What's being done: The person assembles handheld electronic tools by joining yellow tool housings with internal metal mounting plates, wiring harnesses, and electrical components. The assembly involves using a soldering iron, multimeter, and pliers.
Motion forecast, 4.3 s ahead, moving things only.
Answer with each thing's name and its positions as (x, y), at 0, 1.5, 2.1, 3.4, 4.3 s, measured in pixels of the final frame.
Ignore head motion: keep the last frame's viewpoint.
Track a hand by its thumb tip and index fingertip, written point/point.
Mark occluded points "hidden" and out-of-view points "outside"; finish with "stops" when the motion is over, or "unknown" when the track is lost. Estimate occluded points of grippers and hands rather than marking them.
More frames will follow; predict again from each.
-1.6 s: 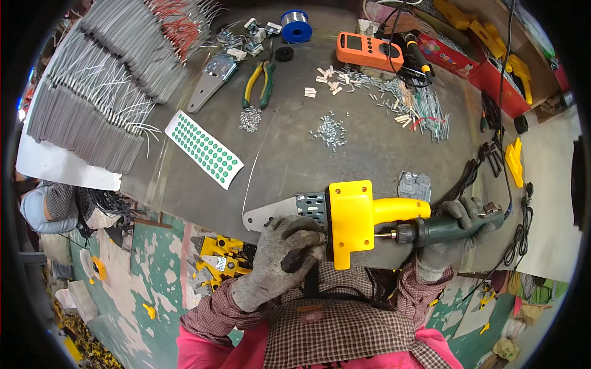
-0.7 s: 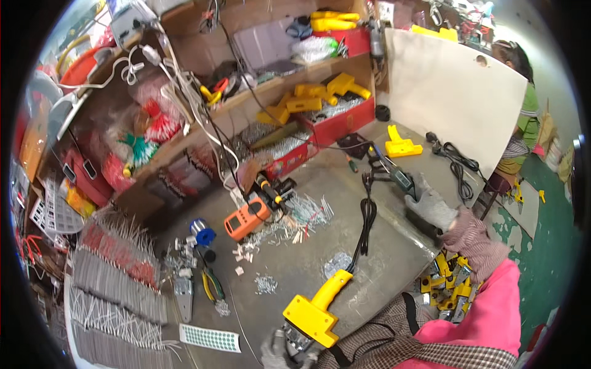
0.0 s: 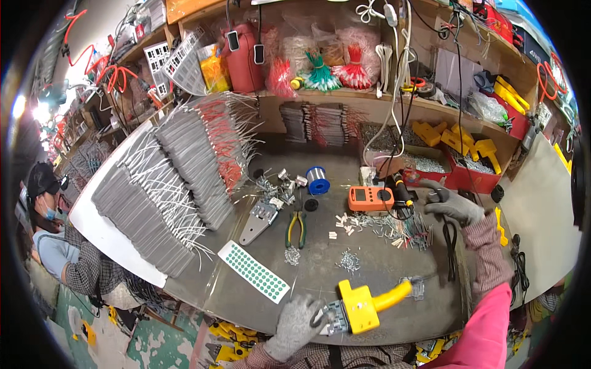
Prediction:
assembled yellow welding tool with metal plate: (358, 308) (368, 297) stops
round black knob: (311, 205) (312, 275) (314, 273) hidden hidden
bundled black power cord: (450, 240) (418, 236) (417, 230) (416, 236) (414, 238)
left hand: (329, 320)/(324, 305) (320, 277)/(316, 266) (311, 286)/(313, 260) (359, 306)/(375, 289) (361, 305)/(369, 289)
right hand: (429, 210)/(421, 185) (386, 189)/(381, 187) (388, 193)/(379, 188) (386, 192)/(378, 188) (378, 194)/(373, 189)

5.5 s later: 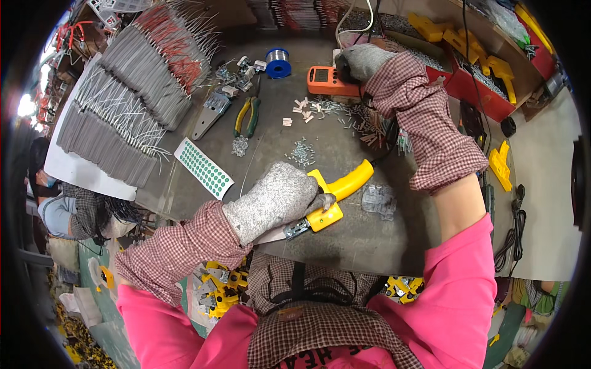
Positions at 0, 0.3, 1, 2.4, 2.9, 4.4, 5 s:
round black knob: hidden hidden hidden (297, 189) (307, 199) (318, 209) (317, 200)
bundled black power cord: (391, 137) (391, 134) (390, 137) (430, 157) stops
left hand: (321, 207)/(297, 200) (306, 206)/(314, 186) (300, 223)/(323, 206) (282, 190)/(287, 165) (300, 197)/(304, 181) (308, 222)/(316, 202) (308, 214)/(316, 193)
right hand: (346, 74)/(344, 70) (347, 75)/(343, 71) (347, 77)/(343, 70) (353, 197)/(350, 182) (345, 209)/(343, 185) (338, 201)/(339, 191) (338, 201)/(339, 191)

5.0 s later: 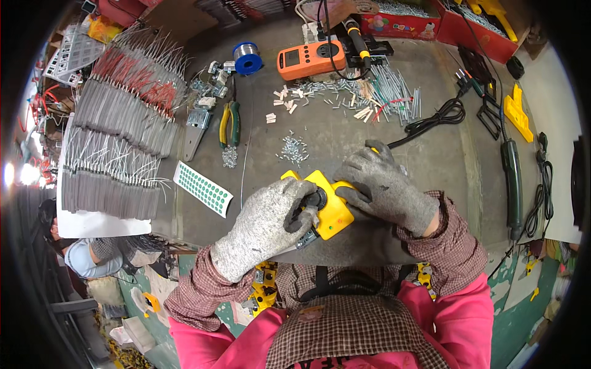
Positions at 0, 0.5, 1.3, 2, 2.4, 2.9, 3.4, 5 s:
assembled yellow welding tool with metal plate: (328, 205) (327, 205) (310, 250) (257, 267) (257, 267) (257, 267) (257, 267) (304, 197)
sheet of green dot stickers: (203, 188) (203, 188) (203, 188) (203, 188) (205, 185) (219, 185) (179, 203) (200, 172)
bundled black power cord: (438, 118) (438, 118) (438, 118) (438, 118) (438, 118) (438, 118) (438, 118) (451, 117)
left hand: (311, 215)/(314, 191) (313, 214)/(316, 190) (340, 201)/(336, 168) (336, 196)/(335, 167) (217, 193)/(199, 180) (208, 183)/(171, 176) (167, 188)/(170, 175) (390, 192)/(385, 171)
right hand: (343, 192)/(342, 179) (343, 190)/(345, 180) (296, 180)/(287, 154) (300, 162)/(293, 148) (233, 170)/(239, 154) (195, 171)/(196, 150) (156, 186)/(127, 173) (471, 85)/(462, 75)

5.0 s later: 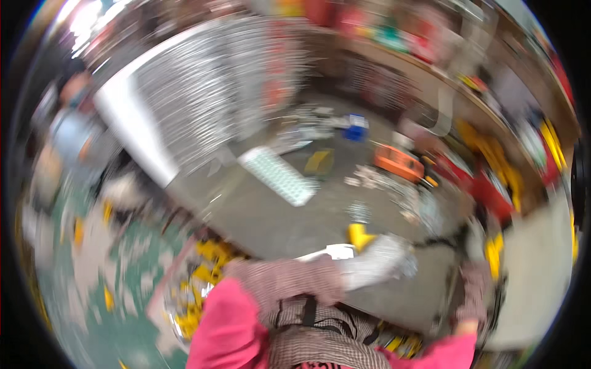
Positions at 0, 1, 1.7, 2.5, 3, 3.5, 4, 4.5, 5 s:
metal heating plate with perforated bracket: (290, 141) (290, 141) (279, 118) (340, 259) (346, 259) (349, 259) (337, 258) hidden hidden
black plastic spacer frame: hidden hidden hidden hidden (434, 263) (394, 274) (361, 283) (367, 275) (373, 266)
bundled black power cord: (450, 243) (325, 286) hidden hidden hidden hidden hidden hidden hidden
left hand: (398, 272)/(399, 258) (227, 285)/(231, 282) (282, 129)/(274, 118) (364, 285)/(384, 261) (373, 283)/(388, 272) (379, 289)/(392, 271) (356, 292)/(376, 266) (348, 285)/(361, 266) (374, 287)/(386, 253)
right hand: (471, 228)/(469, 220) (324, 299)/(305, 291) (407, 359)/(388, 348) (459, 253)/(463, 248) (436, 264)/(439, 253) (394, 282)/(398, 276) (494, 168)/(497, 166) (483, 152)/(496, 148) (495, 261)/(495, 240)

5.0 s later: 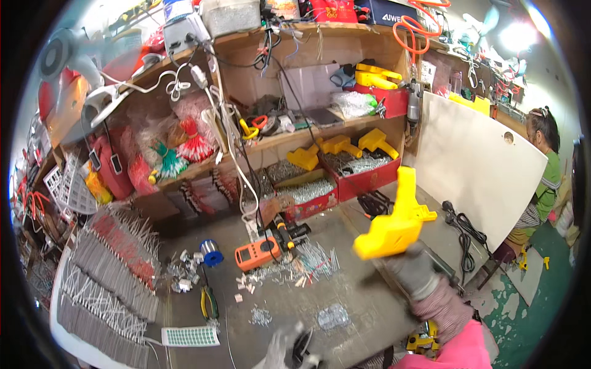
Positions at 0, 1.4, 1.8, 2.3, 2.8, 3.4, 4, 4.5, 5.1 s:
yellow housing half with holes: (392, 232) (331, 346) (329, 340) (343, 335) (335, 338) stops
plain yellow housing half: (411, 205) hidden hidden (384, 261) (389, 246) stops
long metal screw: hidden hidden hidden hidden hidden (358, 268) (348, 339) (349, 345) (348, 346)
long metal screw: hidden hidden hidden hidden hidden hidden (348, 302) (343, 317) hidden
left hand: (319, 357)/(302, 331) outside/(312, 343) (335, 363)/(316, 329) (346, 349)/(340, 312) (326, 248)/(325, 245) (327, 247)/(329, 243) (348, 311)/(353, 294) (341, 322)/(354, 304) (330, 341)/(350, 323)
right hand: (408, 241)/(393, 223) (347, 349)/(319, 335) (340, 354)/(318, 345) (397, 264)/(377, 247) (333, 250)/(337, 240) (360, 261)/(362, 257) (362, 339)/(354, 334) (364, 344)/(357, 341) (360, 345)/(356, 343)

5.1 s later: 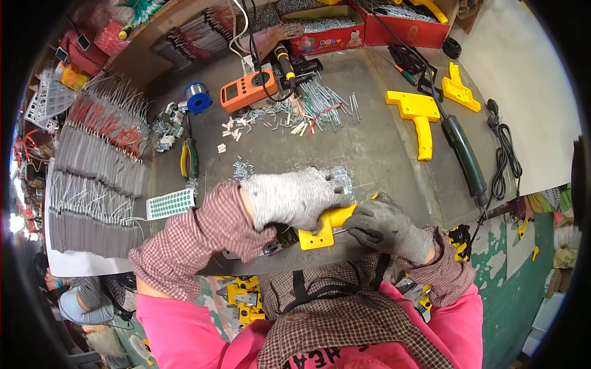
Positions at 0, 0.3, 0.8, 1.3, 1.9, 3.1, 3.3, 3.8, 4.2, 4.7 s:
dark green electric screwdriver: (464, 157) (464, 157) (464, 157) (464, 157) (464, 157) (447, 137) (501, 152) (405, 160) (394, 161) (392, 160)
metal heating plate with perforated bracket: (263, 249) (263, 249) (255, 241) (257, 238) (263, 238) (263, 244) (284, 236) (278, 239) (274, 236) (274, 236)
yellow housing half with holes: (323, 226) (322, 223) (323, 207) (293, 212) (291, 215) (289, 218) (316, 218) (311, 216) stops
left hand: (319, 220)/(349, 200) (310, 223)/(331, 198) (292, 256)/(264, 198) (298, 251)/(264, 203) (299, 253)/(268, 205) (279, 252)/(255, 216) (298, 254)/(282, 207) (290, 252)/(277, 212) (249, 230)/(223, 193) (173, 202)/(168, 199)
right hand: (355, 234)/(350, 229) (352, 235)/(345, 226) (357, 222)/(354, 200) (329, 224)/(322, 188) (329, 224)/(320, 191) (422, 145)/(435, 127) (488, 148)/(491, 133) (432, 137)/(418, 128) (419, 139)/(405, 115) (422, 140)/(406, 114)

